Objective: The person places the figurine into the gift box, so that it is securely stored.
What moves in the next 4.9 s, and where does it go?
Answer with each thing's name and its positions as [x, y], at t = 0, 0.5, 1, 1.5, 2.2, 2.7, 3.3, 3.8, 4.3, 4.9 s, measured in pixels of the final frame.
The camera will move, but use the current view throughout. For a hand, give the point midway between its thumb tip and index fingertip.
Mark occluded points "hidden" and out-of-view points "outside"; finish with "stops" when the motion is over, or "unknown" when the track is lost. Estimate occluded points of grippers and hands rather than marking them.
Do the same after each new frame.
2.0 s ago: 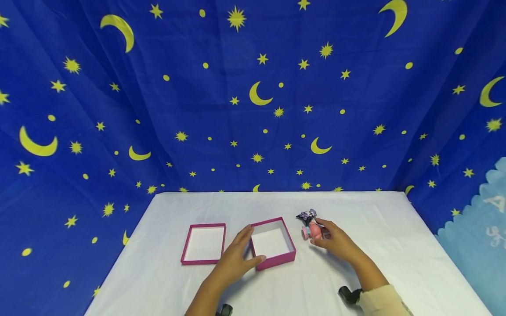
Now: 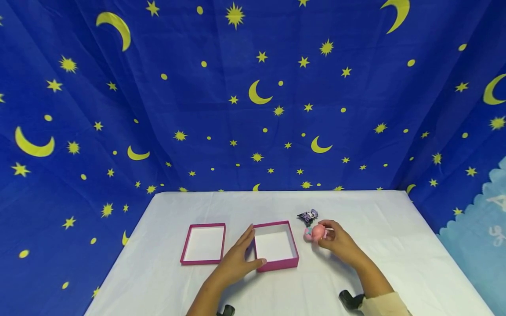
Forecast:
pink and white figurine: [316, 233] [317, 231] [316, 231] [313, 235] [306, 233] [301, 234] [293, 235] [288, 237] [282, 239] [275, 245]
right hand: [316, 233] [314, 229] [312, 231] [306, 233] [300, 232] [296, 235] [288, 236] [284, 237] [280, 241] [274, 246]

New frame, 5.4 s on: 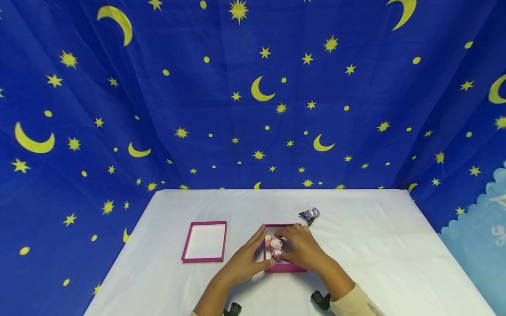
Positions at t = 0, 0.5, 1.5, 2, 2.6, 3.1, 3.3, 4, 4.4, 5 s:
right hand: [275, 247] [275, 249] [282, 231] [294, 221] [309, 212] [311, 213] stops

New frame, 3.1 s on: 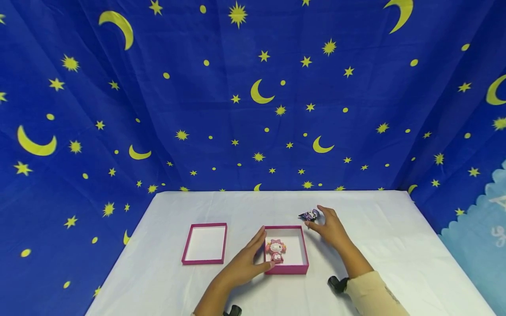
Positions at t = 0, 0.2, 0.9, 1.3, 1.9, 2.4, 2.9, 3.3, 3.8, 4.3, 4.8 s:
black and purple figurine: [310, 216] [311, 216] [310, 217] [311, 217] [314, 216] [313, 216] [314, 215] [314, 216] [310, 219] [309, 222] [308, 227]

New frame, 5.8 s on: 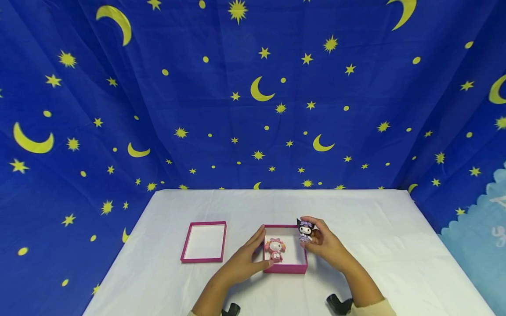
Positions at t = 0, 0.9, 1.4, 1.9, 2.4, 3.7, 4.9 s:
black and purple figurine: [305, 231] [293, 241] [293, 244] [292, 247] [292, 248] stops
left hand: [267, 245] [267, 245] [267, 245] [267, 245] [268, 245] [241, 232] [222, 243]
right hand: [299, 233] [289, 241] [288, 245] [288, 247] [287, 250] [294, 244] [295, 245]

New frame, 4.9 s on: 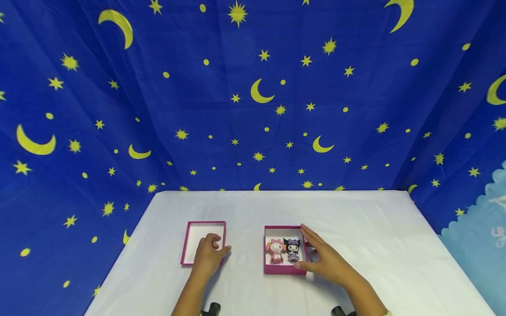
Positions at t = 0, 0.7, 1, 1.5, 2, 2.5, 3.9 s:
pink gift box base: [285, 250] [284, 249] [281, 249] [279, 248] [277, 248] [275, 247] [274, 264]
pink gift box lid: [203, 242] [202, 239] [206, 232] [214, 225] [232, 228] [241, 229] [274, 240]
left hand: [223, 244] [217, 239] [214, 231] [217, 223] [218, 219] [221, 220] [257, 238]
right hand: [295, 245] [294, 245] [291, 245] [288, 244] [286, 243] [284, 242] [289, 244]

